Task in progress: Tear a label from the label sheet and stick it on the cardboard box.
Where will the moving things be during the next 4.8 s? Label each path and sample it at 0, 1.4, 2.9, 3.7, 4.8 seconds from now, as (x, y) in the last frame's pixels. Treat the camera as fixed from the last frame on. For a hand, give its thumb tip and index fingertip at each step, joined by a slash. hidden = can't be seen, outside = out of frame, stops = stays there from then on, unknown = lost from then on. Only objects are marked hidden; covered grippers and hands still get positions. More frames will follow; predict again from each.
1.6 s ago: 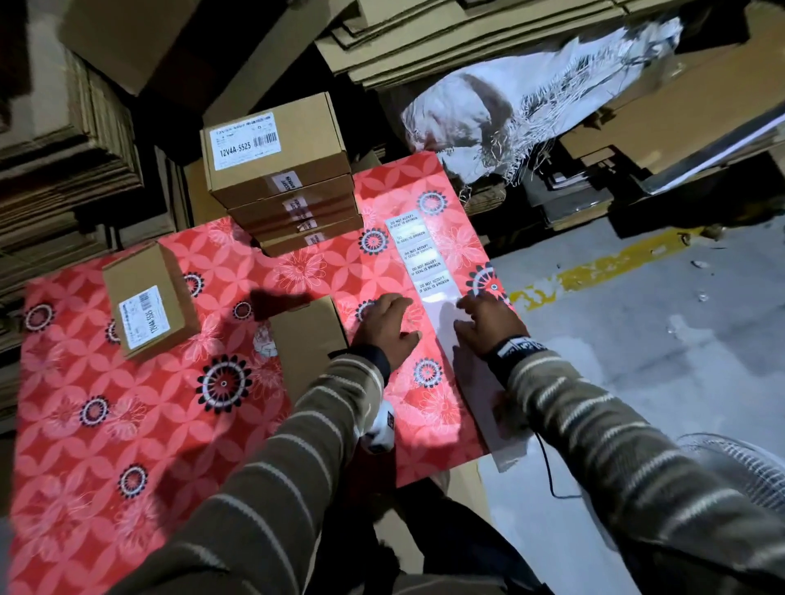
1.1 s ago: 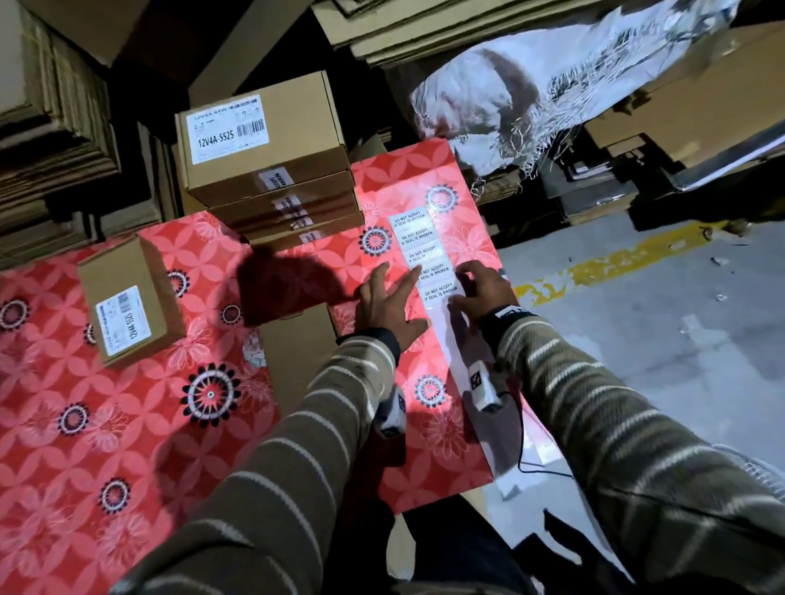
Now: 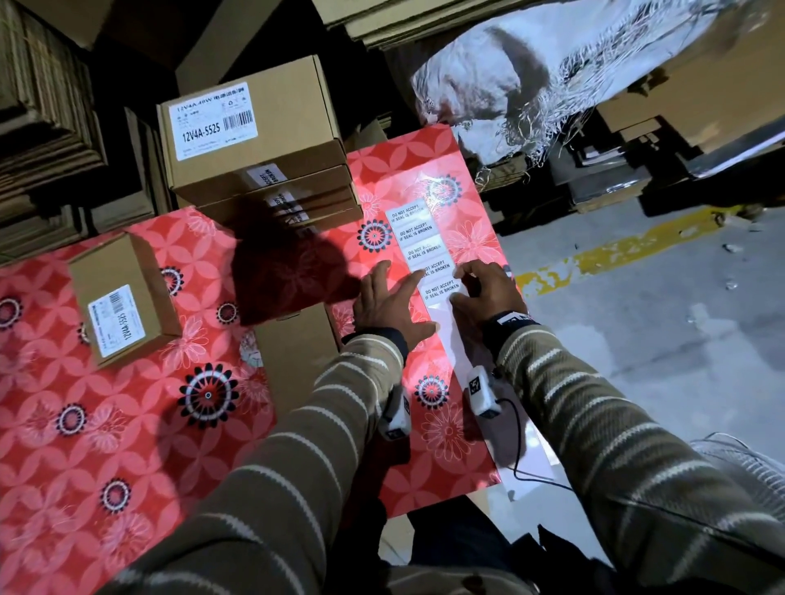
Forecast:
right hand: (456, 297)/(458, 276) (431, 310)/(429, 287) (427, 311)/(434, 299) (426, 307)/(433, 301) (429, 303)/(439, 297)

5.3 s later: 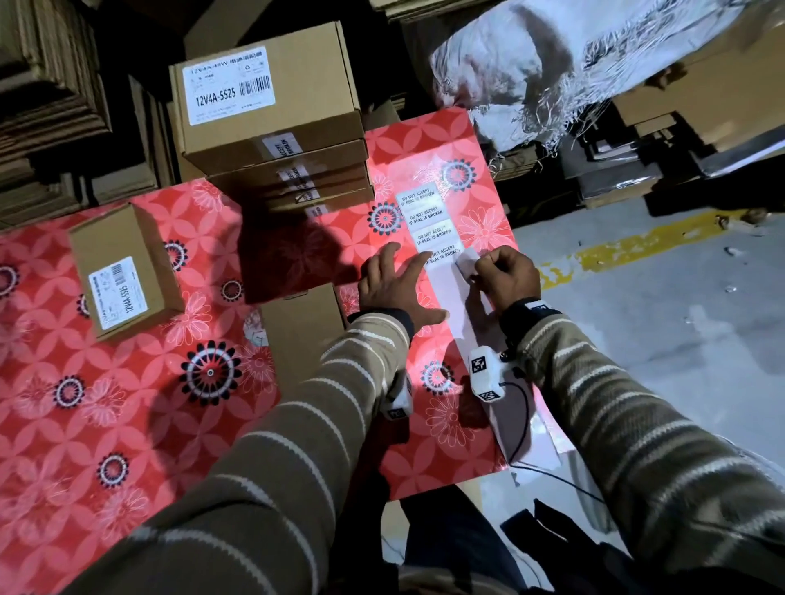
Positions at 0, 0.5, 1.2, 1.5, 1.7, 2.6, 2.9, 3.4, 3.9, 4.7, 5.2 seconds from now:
brown cardboard box: (305, 339) (305, 339) (321, 359) stops
small white seal label: (467, 263) (514, 261) (404, 329) (368, 341) (363, 342) (342, 349) (345, 340) (348, 339) (332, 347) (334, 346) (339, 347)
left hand: (443, 315)/(427, 258) (443, 315)/(427, 258) (329, 359)/(303, 307) (323, 381)/(300, 318) (325, 382)/(301, 319) (327, 383)/(302, 320) (327, 383)/(302, 321) (326, 385)/(302, 324) (326, 384)/(303, 323) (325, 386)/(322, 331) (325, 384)/(324, 333)
right hand: (478, 264)/(482, 271) (529, 270)/(534, 276) (414, 332)/(419, 341) (376, 342)/(387, 352) (376, 346)/(383, 356) (349, 351)/(353, 356) (357, 340)/(357, 348) (356, 338)/(352, 323) (334, 353)/(351, 343) (347, 346)/(350, 344) (347, 362)/(334, 350)

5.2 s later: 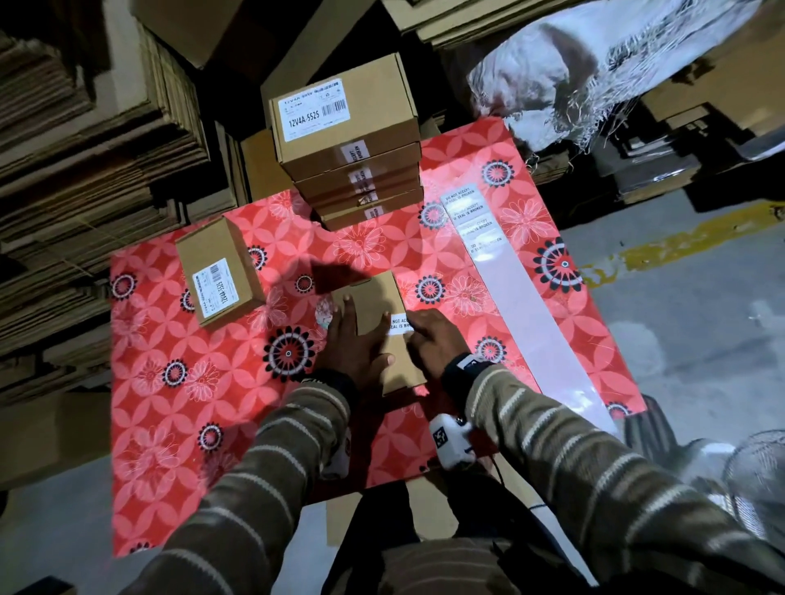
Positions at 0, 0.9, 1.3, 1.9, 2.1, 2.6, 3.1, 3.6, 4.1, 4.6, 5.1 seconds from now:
brown cardboard box: (380, 335) (378, 333) (377, 334) (380, 338) (384, 338) (379, 344) (370, 353) (371, 350) (365, 326) (392, 360) (392, 360)
small white seal label: (400, 324) (399, 323) (400, 323) (396, 326) (396, 326) (383, 323) (371, 331) (368, 327) (376, 328) (406, 391) hidden
left hand: (389, 358)/(386, 313) (390, 357)/(386, 314) (388, 355)/(386, 313) (370, 331)/(372, 318) (364, 306)/(363, 280) (360, 317)/(354, 274) (347, 364)/(323, 348) (337, 355)/(328, 368) (313, 332)/(297, 357) (339, 406)/(332, 407) (351, 396)/(328, 364)
right hand: (408, 334)/(396, 325) (404, 322)/(420, 339) (397, 329)/(405, 330) (427, 338)/(426, 327) (439, 366)/(437, 364) (424, 358)/(422, 340) (421, 321)/(411, 297) (417, 315)/(424, 304) (424, 297)/(442, 299) (456, 372)/(456, 337) (440, 360)/(451, 317)

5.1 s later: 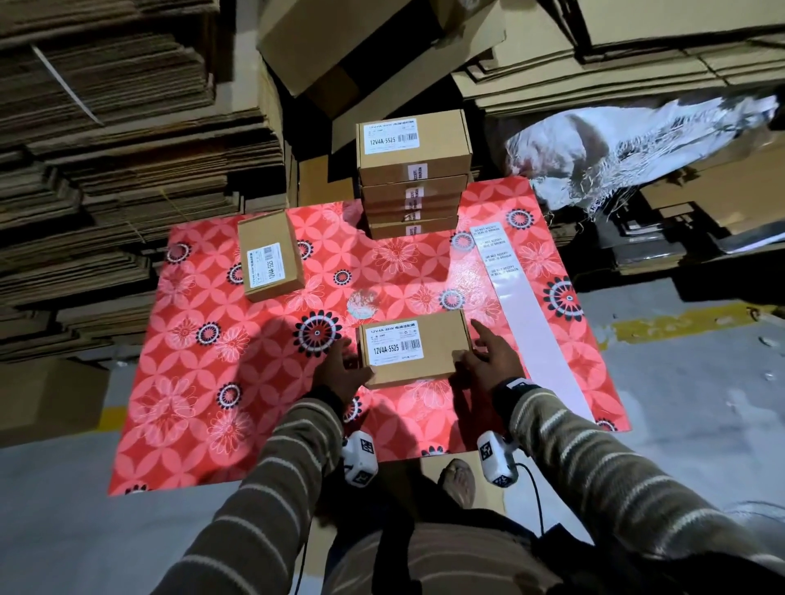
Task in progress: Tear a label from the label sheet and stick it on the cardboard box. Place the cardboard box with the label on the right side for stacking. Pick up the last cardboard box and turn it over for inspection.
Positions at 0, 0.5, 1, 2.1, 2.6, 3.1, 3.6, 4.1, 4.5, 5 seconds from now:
brown cardboard box: (415, 347) (412, 331) (417, 187) (408, 125) stops
brown cardboard box: (270, 254) (270, 254) (270, 254) (270, 254) (270, 254) (270, 254) (277, 262) (350, 310) (397, 347) (396, 350)
left hand: (373, 373)/(356, 343) (385, 362)/(365, 317) (376, 221)/(353, 165) (372, 144)/(355, 113) (303, 216)/(293, 200) (246, 282)/(234, 267) (258, 292)/(253, 276) (326, 346)/(323, 325) (369, 392)/(368, 367) (372, 410)/(358, 391)
right hand: (458, 352)/(471, 318) (452, 341)/(456, 305) (468, 211)/(477, 164) (461, 131)/(457, 108) (371, 179)/(363, 159) (283, 275)/(291, 257) (285, 277)/(289, 266) (365, 334)/(371, 310) (423, 388)/(421, 351) (411, 332)/(406, 304)

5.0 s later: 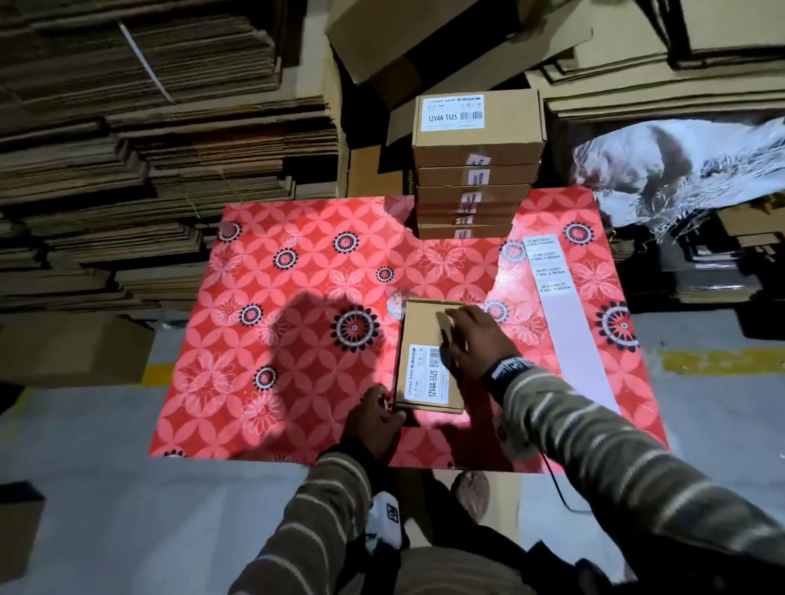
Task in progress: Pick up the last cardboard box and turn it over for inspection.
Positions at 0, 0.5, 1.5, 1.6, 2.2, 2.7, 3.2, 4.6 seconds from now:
brown cardboard box: (432, 356) (429, 356) (434, 358) (435, 352) (448, 351) (443, 374) (442, 371) (448, 367)
left hand: (403, 414)/(390, 393) (401, 395)/(388, 364) (394, 362)/(387, 339) (396, 355)/(383, 332) (396, 350)/(380, 348) (406, 409)/(391, 378) (407, 389)/(390, 345) (432, 355)/(439, 304)
right hand: (452, 343)/(450, 312) (461, 336)/(469, 308) (478, 360)/(492, 325) (481, 354)/(494, 320) (495, 355)/(517, 348) (493, 412)/(488, 375) (494, 369)/(493, 334) (496, 404)/(505, 400)

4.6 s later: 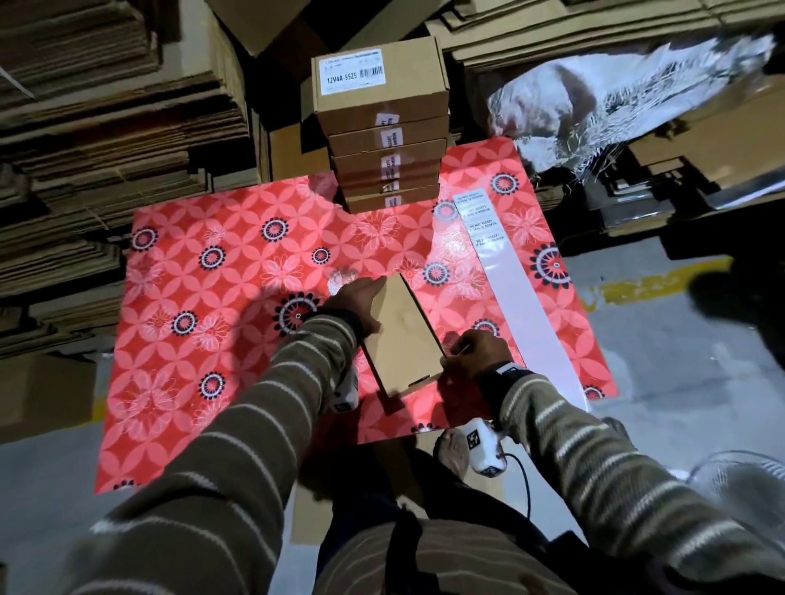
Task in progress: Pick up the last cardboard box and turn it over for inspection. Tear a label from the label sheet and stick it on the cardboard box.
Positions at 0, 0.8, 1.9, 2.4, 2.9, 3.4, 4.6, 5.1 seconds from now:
brown cardboard box: (397, 336) (392, 337) (367, 303) stops
left hand: (379, 328)/(378, 275) (371, 332)/(372, 283) (477, 268)/(464, 228) (482, 272)/(469, 226) (478, 278)/(471, 222) (473, 281)/(471, 222) (478, 278)/(472, 220) (482, 278)/(472, 220)
right hand: (446, 362)/(454, 357) (428, 372)/(439, 367) (522, 264)/(524, 253) (498, 252)/(494, 247) (481, 248)/(488, 241) (477, 240)/(487, 234) (483, 248)/(487, 239) (480, 246)/(488, 241)

